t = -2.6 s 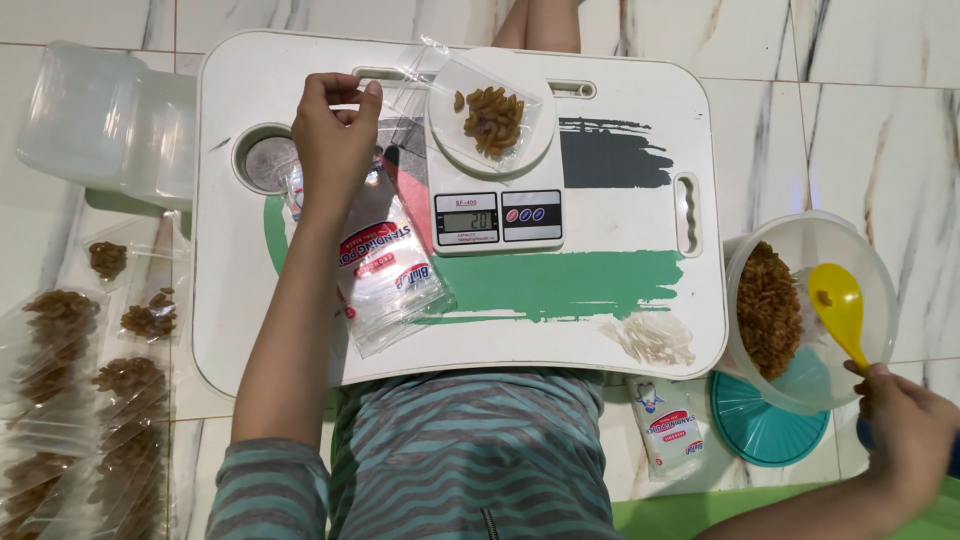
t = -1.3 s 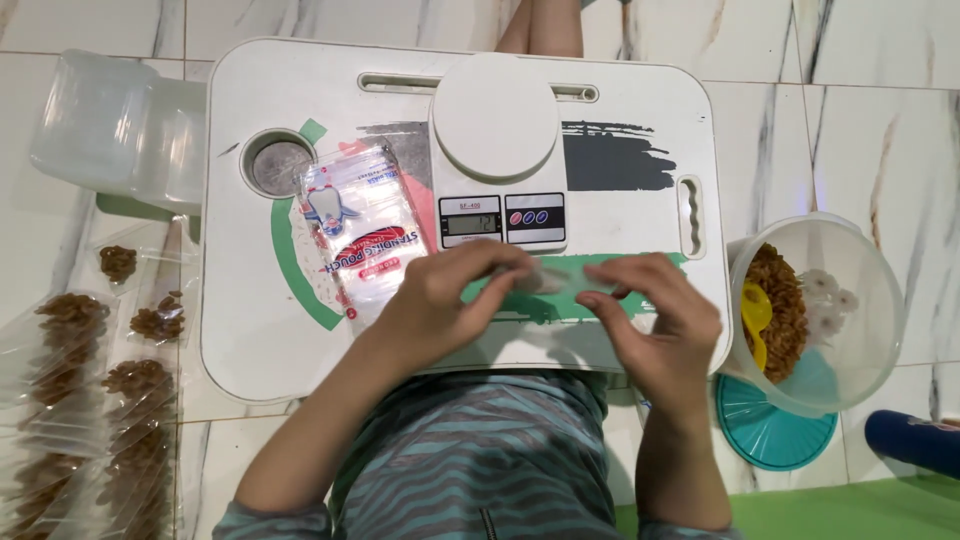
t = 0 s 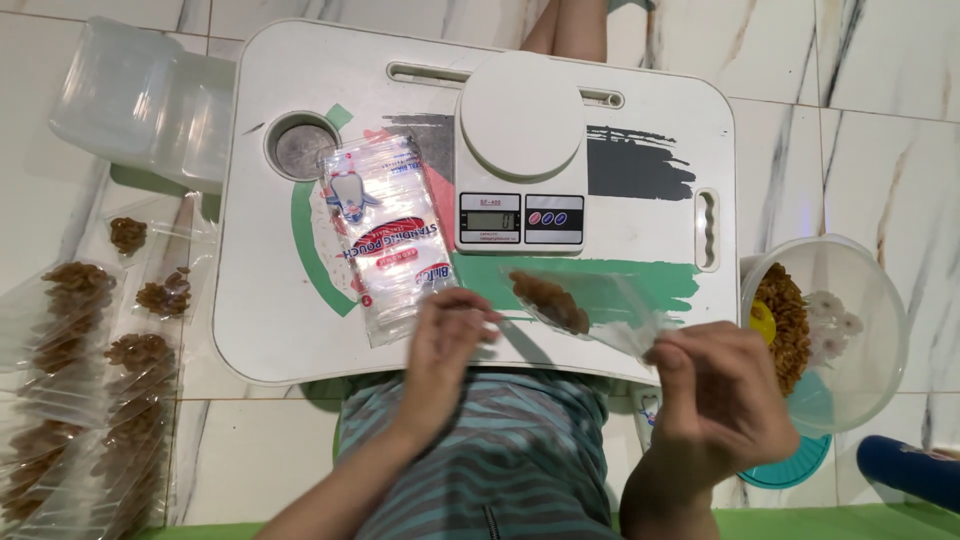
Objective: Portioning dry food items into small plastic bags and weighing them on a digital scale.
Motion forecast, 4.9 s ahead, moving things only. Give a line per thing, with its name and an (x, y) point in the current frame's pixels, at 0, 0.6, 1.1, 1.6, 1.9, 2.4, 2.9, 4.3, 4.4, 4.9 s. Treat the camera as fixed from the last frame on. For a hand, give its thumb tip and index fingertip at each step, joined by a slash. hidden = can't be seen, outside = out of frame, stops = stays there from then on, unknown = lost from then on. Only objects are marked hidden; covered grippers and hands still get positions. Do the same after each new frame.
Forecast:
clear bag of brown snacks: (558, 303) (515, 329) (426, 363) (43, 346) (128, 357) (145, 341) (133, 341) hidden hidden hidden
clear bag of brown snacks: (163, 295) (163, 295) (163, 295) (163, 295) (163, 295) (163, 295) hidden (158, 310) (162, 319) (152, 314)
left hand: (480, 317)/(477, 300) (486, 343)/(484, 344) (354, 402)/(361, 390) (50, 354)/(58, 356) (96, 336)/(59, 351) (114, 343)/(44, 348) (225, 269)/(142, 222) (139, 332)/(91, 298) (159, 352)/(102, 308) (167, 353)/(109, 318)
right hand: (663, 334)/(670, 340) (605, 344)/(612, 350) (396, 388)/(393, 375) (423, 339)/(417, 306) (475, 312)/(475, 279) (511, 299)/(513, 265) (556, 276)/(560, 251) (663, 252)/(662, 232) (673, 252)/(673, 231) (687, 256)/(687, 233)

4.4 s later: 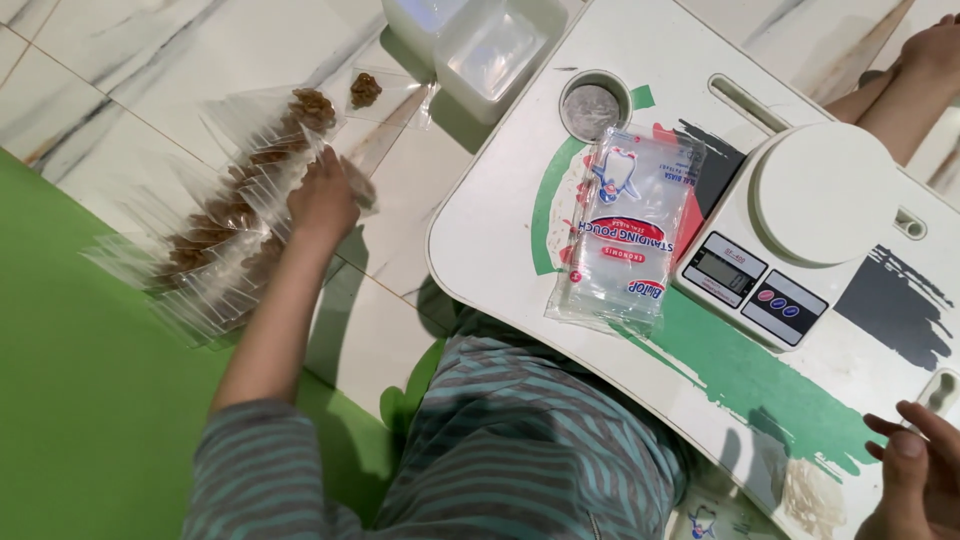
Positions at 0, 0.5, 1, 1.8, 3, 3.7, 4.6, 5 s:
clear bag of brown snacks: (357, 183) (346, 173) (317, 179) (333, 179) (309, 181) (308, 186) (326, 187) (326, 187)
clear bag of brown snacks: (365, 90) (365, 90) (365, 90) (365, 90) (365, 90) (365, 90) (378, 92) (394, 116)
left hand: (343, 209)/(325, 149) (337, 210)/(318, 158) (338, 177)/(337, 186) (388, 214)/(368, 158) (334, 199)/(326, 202) (357, 212)/(334, 167) (433, 158)/(428, 128) (432, 184)/(435, 161)
right hand: (907, 431)/(910, 407) (915, 442)/(915, 415) (918, 447)/(921, 418) (943, 459)/(943, 428) (944, 456)/(946, 428) (944, 460)/(947, 429) (950, 460)/(951, 427) (940, 449)/(943, 419)

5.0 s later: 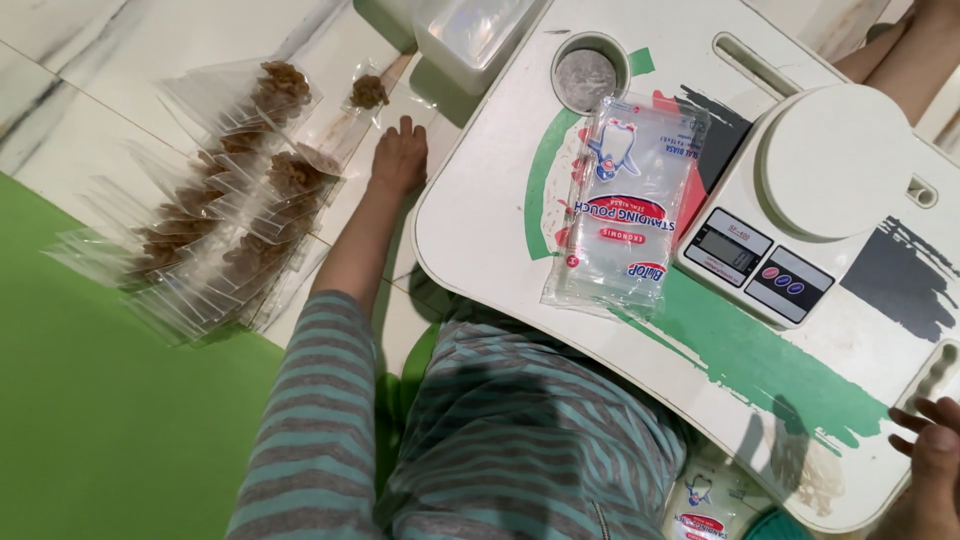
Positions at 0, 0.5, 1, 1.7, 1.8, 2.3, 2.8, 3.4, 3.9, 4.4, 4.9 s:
clear bag of brown snacks: (367, 91) (349, 97) (325, 153) (335, 157) stops
empty clear plastic pouch: hidden hidden hidden hidden hidden hidden hidden (621, 337) (825, 369) (809, 314) (885, 188)
printed pack of plastic pouches: (630, 206) (630, 206) (630, 206) (630, 206) (630, 206) (627, 212) (643, 204) (651, 213) (806, 252) stops
left hand: (413, 164)/(415, 139) (348, 96)/(343, 82) (312, 142)/(306, 128) (333, 84)/(296, 77) (365, 85)/(328, 59) (600, 223)/(633, 200) (604, 258)/(634, 206) (595, 299)/(625, 240) (656, 339)/(655, 297) (752, 360)/(769, 327) (842, 259)/(871, 237)
right hand: (939, 431)/(941, 398) (937, 427)/(940, 396) (950, 422)/(943, 402) (885, 407)/(884, 390) (782, 385)/(788, 372) (635, 310)/(618, 300) (622, 291)/(607, 275) (644, 372)/(626, 373) (838, 418)/(837, 432) (726, 337)/(742, 357) (815, 241)/(846, 244)

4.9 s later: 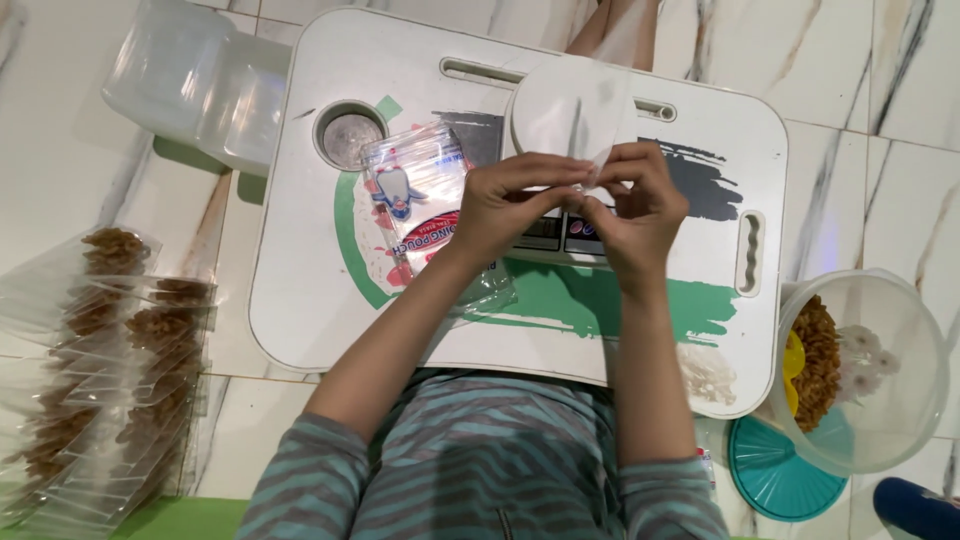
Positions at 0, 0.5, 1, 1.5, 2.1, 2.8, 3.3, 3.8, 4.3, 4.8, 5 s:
empty clear plastic pouch: (582, 127) (568, 131) (533, 145) (502, 154) (517, 157) (556, 153) (560, 152) (557, 155) (562, 158) (569, 166) (578, 172)
left hand: (585, 193)/(586, 169) (572, 206)/(577, 191) (562, 192)/(561, 192) (569, 198)/(559, 213) (555, 202)/(547, 216) (511, 155)/(504, 130) (487, 127)/(487, 113) (487, 135)/(484, 130) (502, 145)/(493, 144) (498, 160)/(506, 161) (510, 171)/(518, 167)
right hand: (568, 187)/(591, 179) (569, 206)/(582, 194) (567, 192)/(570, 180) (572, 194)/(568, 190) (560, 200)/(565, 209) (576, 191)/(600, 152) (597, 201)/(603, 159) (588, 203)/(594, 165) (588, 203)/(596, 162) (601, 198)/(601, 176) (601, 199)/(601, 182)

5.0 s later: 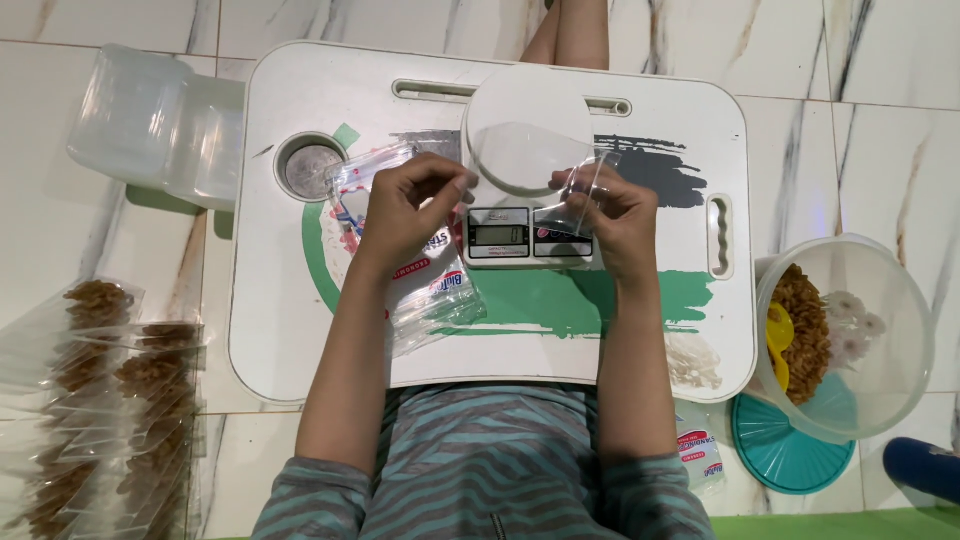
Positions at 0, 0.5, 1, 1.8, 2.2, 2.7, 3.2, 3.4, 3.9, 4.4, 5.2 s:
empty clear plastic pouch: (533, 177) (532, 183) (524, 177) (511, 175) (508, 174) (512, 178) (505, 183) stops
left hand: (467, 184)/(473, 180) (466, 187)/(469, 189) (450, 177)/(449, 166) (442, 163)/(443, 168) (436, 164)/(440, 168) (431, 159)/(442, 167) (438, 164)/(439, 164) (437, 166)/(438, 168) (427, 167)/(435, 159) (435, 164)/(442, 159) (434, 153)/(436, 150)
right hand: (558, 201)/(557, 184) (555, 202)/(557, 185) (554, 205)/(558, 187) (537, 211)/(543, 188) (539, 210)/(543, 185) (545, 211)/(550, 180) (531, 221)/(539, 189) (534, 220)/(541, 188) (532, 221)/(540, 188) (540, 233)/(547, 192) (537, 231)/(543, 187)

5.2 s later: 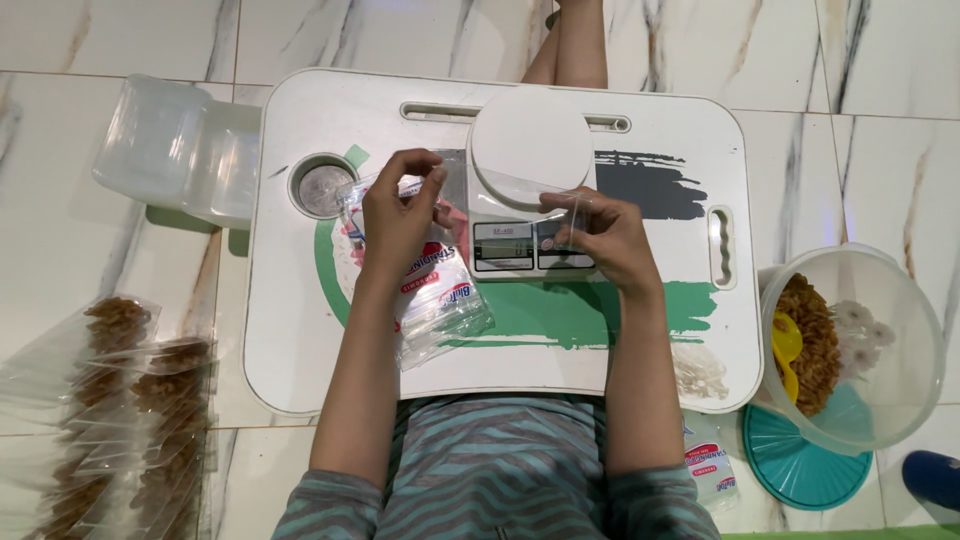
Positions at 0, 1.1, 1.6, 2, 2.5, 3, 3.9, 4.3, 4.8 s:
yellow plastic scoop: (786, 341) (786, 341) (786, 341) (786, 341) (786, 341) (786, 341) (786, 341) (788, 339) (808, 342)
empty clear plastic pouch: (510, 201) (507, 203) (520, 181) (520, 180) (520, 179) (519, 180) (545, 275) (475, 263) (449, 280)
left hand: (438, 169)/(439, 166) (441, 176)/(445, 180) (462, 191)/(457, 189) (456, 190)/(457, 190) (459, 191)/(456, 189) (452, 187)/(452, 188) (541, 277)/(562, 208) (517, 313)/(464, 212) (462, 339)/(434, 230)
right hand: (539, 242)/(543, 200) (539, 240)/(543, 201) (555, 225)/(560, 185) (554, 223)/(557, 183) (557, 222)/(559, 186) (555, 221)/(558, 182) (614, 288)/(603, 260) (842, 344)/(827, 361) (808, 376)/(813, 368)

